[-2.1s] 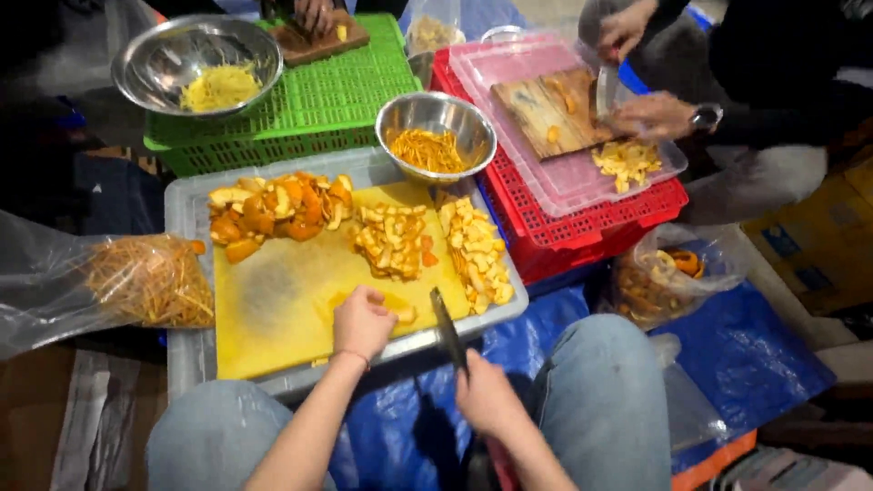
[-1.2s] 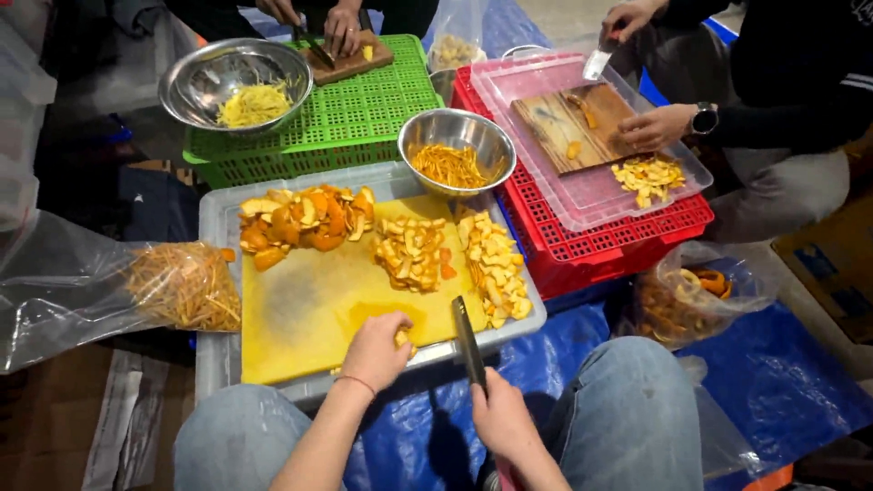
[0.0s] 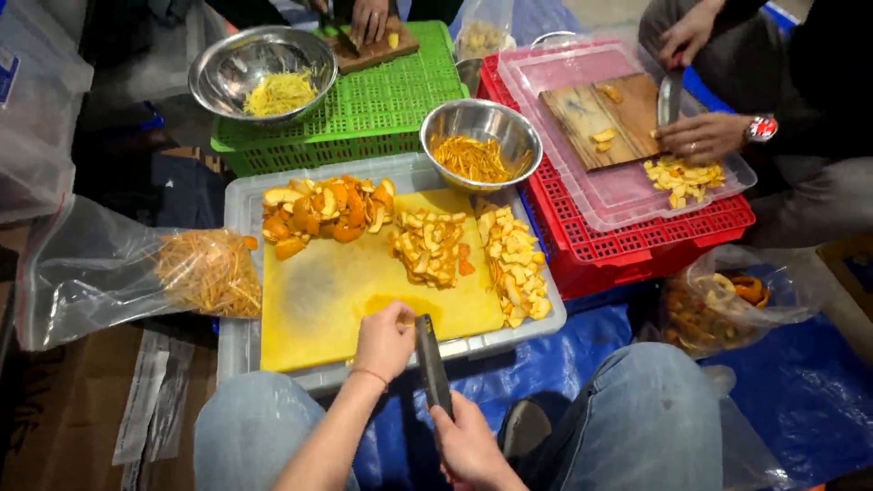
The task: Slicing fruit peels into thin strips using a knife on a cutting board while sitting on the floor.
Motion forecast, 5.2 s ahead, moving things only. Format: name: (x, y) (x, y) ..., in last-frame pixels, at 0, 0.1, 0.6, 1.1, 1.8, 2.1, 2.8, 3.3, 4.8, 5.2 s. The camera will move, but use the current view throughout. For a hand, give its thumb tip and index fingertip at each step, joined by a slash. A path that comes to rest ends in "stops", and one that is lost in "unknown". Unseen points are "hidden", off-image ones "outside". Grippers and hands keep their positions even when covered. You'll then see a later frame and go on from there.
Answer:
knife with pink handle: (441, 402) (440, 401) (442, 393) (438, 388) (437, 382) (437, 380) (433, 378) (429, 372) (553, 371) (524, 369)
left hand: (407, 327)/(414, 323) (399, 326)/(412, 320) (402, 335)/(394, 317) (403, 336)/(397, 319) (403, 340)/(398, 321) (404, 341)/(400, 322) (402, 340)/(401, 323) (402, 339)/(400, 324) (498, 258)/(506, 245) (382, 307)/(384, 300)
right hand: (435, 406)/(429, 414) (435, 404)/(430, 412) (435, 392)/(435, 401) (432, 386)/(432, 397) (431, 383)/(432, 394) (431, 382)/(429, 392) (428, 382)/(427, 391) (425, 377)/(426, 388) (547, 364)/(531, 366) (515, 364)/(502, 364)

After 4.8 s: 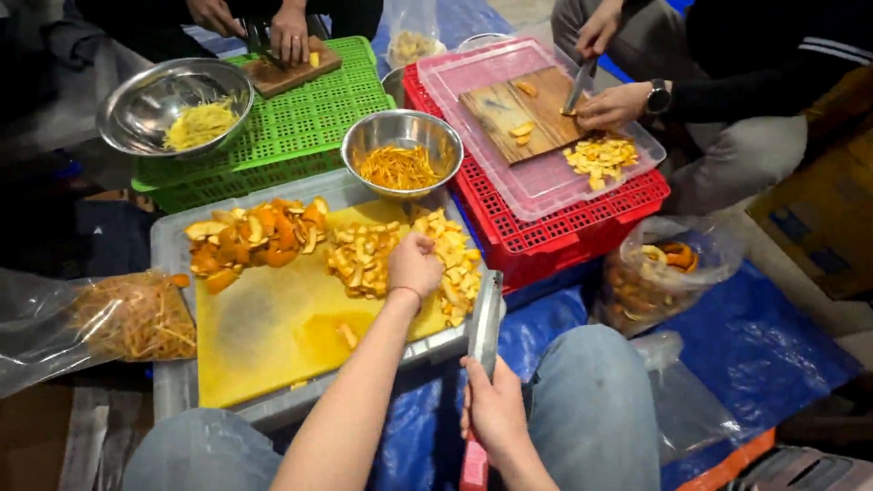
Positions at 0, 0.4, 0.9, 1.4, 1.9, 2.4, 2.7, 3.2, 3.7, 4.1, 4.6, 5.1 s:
knife with pink handle: (480, 366) (454, 368) (442, 374) (426, 373) (408, 371) (399, 390) (391, 400) (372, 395) (372, 393) (365, 390) stops
small orange peel piece: (348, 334) (348, 334) (330, 281) hidden hidden hidden hidden hidden hidden hidden hidden hidden
left hand: (426, 262)/(434, 247) (321, 327)/(323, 319) (344, 281)/(337, 284) (305, 257)/(303, 260) (301, 252)/(308, 247) (333, 343)/(328, 349) (327, 341)/(318, 338) (339, 348)/(334, 337) stops
right hand: (472, 359)/(460, 363) (444, 364)/(434, 366) (434, 372)/(424, 378) (416, 374)/(411, 386) (398, 377)/(397, 391) (394, 393)/(394, 409) (389, 406)/(394, 423) (367, 399)/(371, 412) (368, 396)/(370, 409) (359, 396)/(358, 406) stops

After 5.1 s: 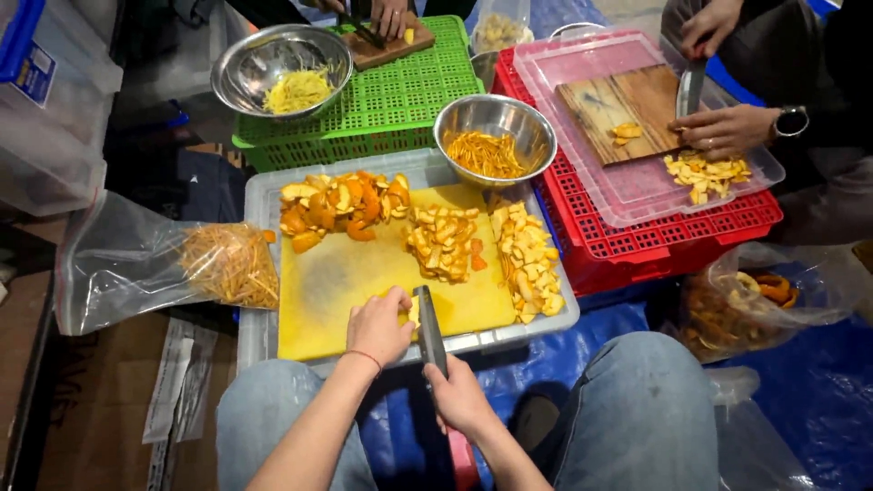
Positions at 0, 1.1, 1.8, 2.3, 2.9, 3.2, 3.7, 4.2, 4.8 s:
knife with pink handle: (435, 363) (433, 371) (555, 351) (565, 343) (587, 281) (573, 276) (581, 275) (577, 285) (560, 302)
small orange peel piece: (413, 312) (416, 318) (428, 310) (437, 304) (416, 305) (425, 304) (427, 306) hidden hidden
left hand: (412, 323)/(407, 308) (411, 322)/(406, 314) (430, 301)/(418, 295) (509, 254)/(506, 247) (414, 310)/(406, 302) (414, 317)/(416, 307) (419, 321)/(420, 299) (439, 287)/(423, 265) (345, 259)/(337, 250)
right hand: (428, 365)/(432, 378) (432, 379)/(434, 390) (545, 347)/(533, 353) (559, 341)/(543, 346) (575, 296)/(586, 288) (569, 296)/(571, 287) (571, 298)/(577, 283) (571, 293)/(575, 290) (557, 307)/(554, 308)

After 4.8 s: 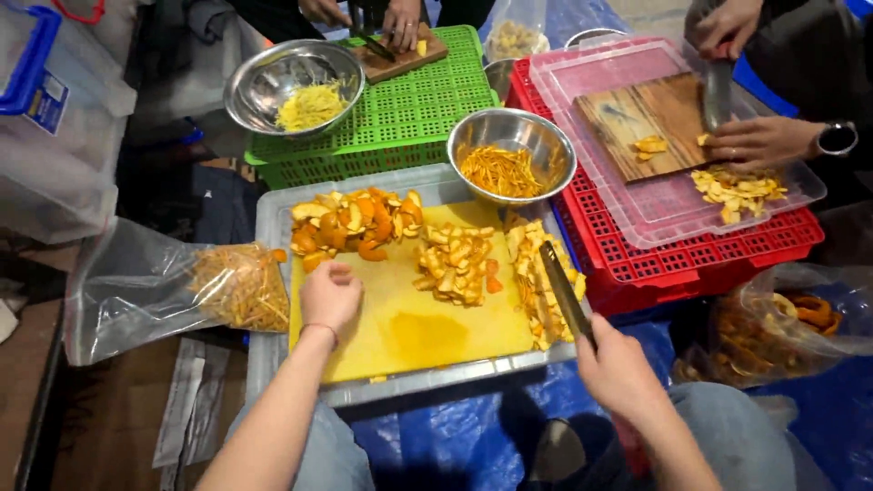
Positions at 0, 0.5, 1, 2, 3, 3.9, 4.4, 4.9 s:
knife with pink handle: (582, 331) (463, 357) (466, 364) (452, 396) (451, 389) (438, 383) stops
left hand: (356, 281)/(349, 271) (361, 265)/(367, 262) (395, 339)/(404, 325) (417, 337)/(414, 318) stops
right hand: (580, 337)/(576, 337) (465, 367)/(475, 379) (467, 371)/(473, 388) (451, 401)/(457, 420) (447, 391)/(449, 407) (436, 383)/(434, 404) (435, 383)/(431, 399) (434, 389)/(433, 406)

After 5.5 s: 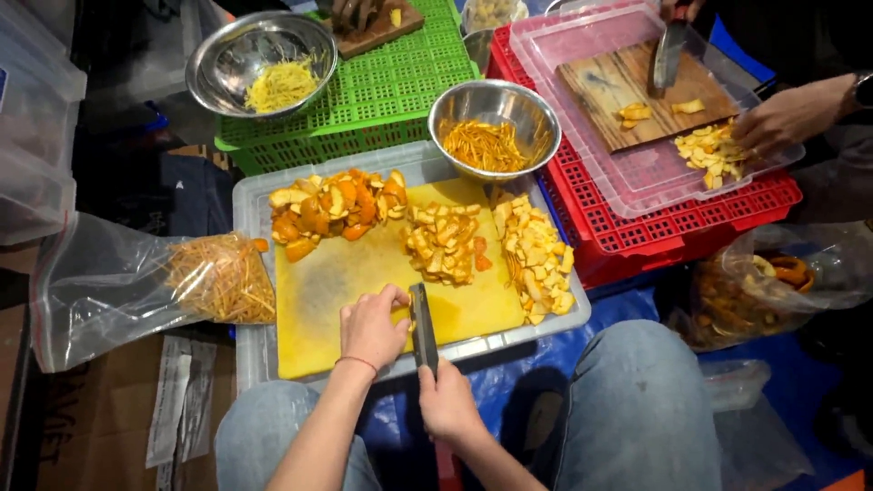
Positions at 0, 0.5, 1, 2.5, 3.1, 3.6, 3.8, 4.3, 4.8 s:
knife with pink handle: (427, 361) (427, 369) (430, 370) (586, 354) (536, 336) (545, 330) (521, 343) (527, 337) (517, 336)
curved orange peel piece: (411, 319) (407, 319) (404, 329) (428, 322) (419, 319) (420, 319) (442, 293) hidden hidden
left hand: (405, 320)/(405, 304) (404, 321)/(405, 314) (408, 336)/(410, 319) (534, 239)/(533, 227) (406, 325)/(412, 304) (419, 324)/(409, 311) (439, 293)/(425, 289) (411, 288)/(408, 278) (427, 313)/(428, 310)
right hand: (426, 364)/(422, 382) (427, 377)/(428, 386) (432, 381)/(435, 395) (578, 350)/(565, 364) (530, 338)/(526, 357) (541, 326)/(528, 338) (524, 349)/(524, 368) (530, 344)/(524, 362) (515, 345)/(509, 355)

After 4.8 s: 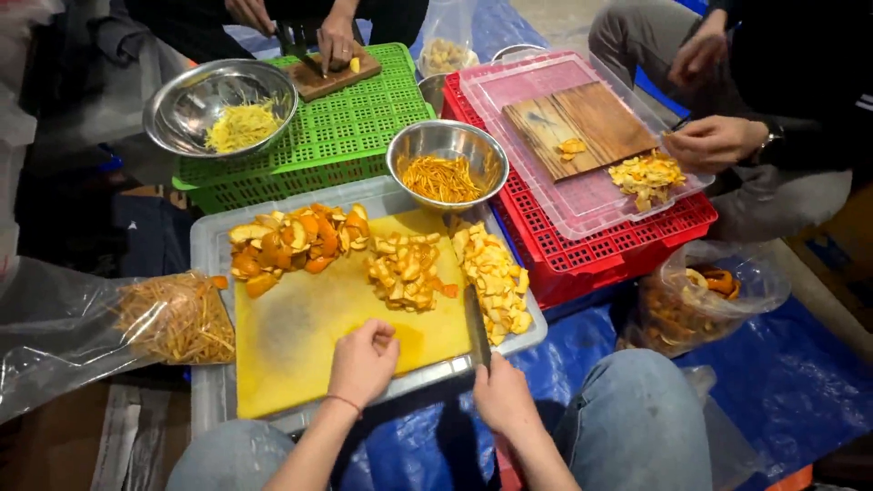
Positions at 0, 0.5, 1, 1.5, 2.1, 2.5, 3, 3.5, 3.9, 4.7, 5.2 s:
knife with pink handle: (482, 356) (487, 359) (501, 364) (504, 366) (509, 310) (469, 310) (431, 332) (412, 357) (395, 379) (428, 363) (409, 367)
pale orange peel piece: hidden hidden hidden hidden hidden hidden hidden (284, 317) (343, 343) (358, 327) (346, 324)
right hand: (480, 364)/(475, 375) (487, 369)/(485, 382) (499, 374)/(503, 383) (503, 376)/(507, 386) (500, 313)/(488, 319) (461, 316)/(455, 324) (421, 338)/(415, 349) unknown

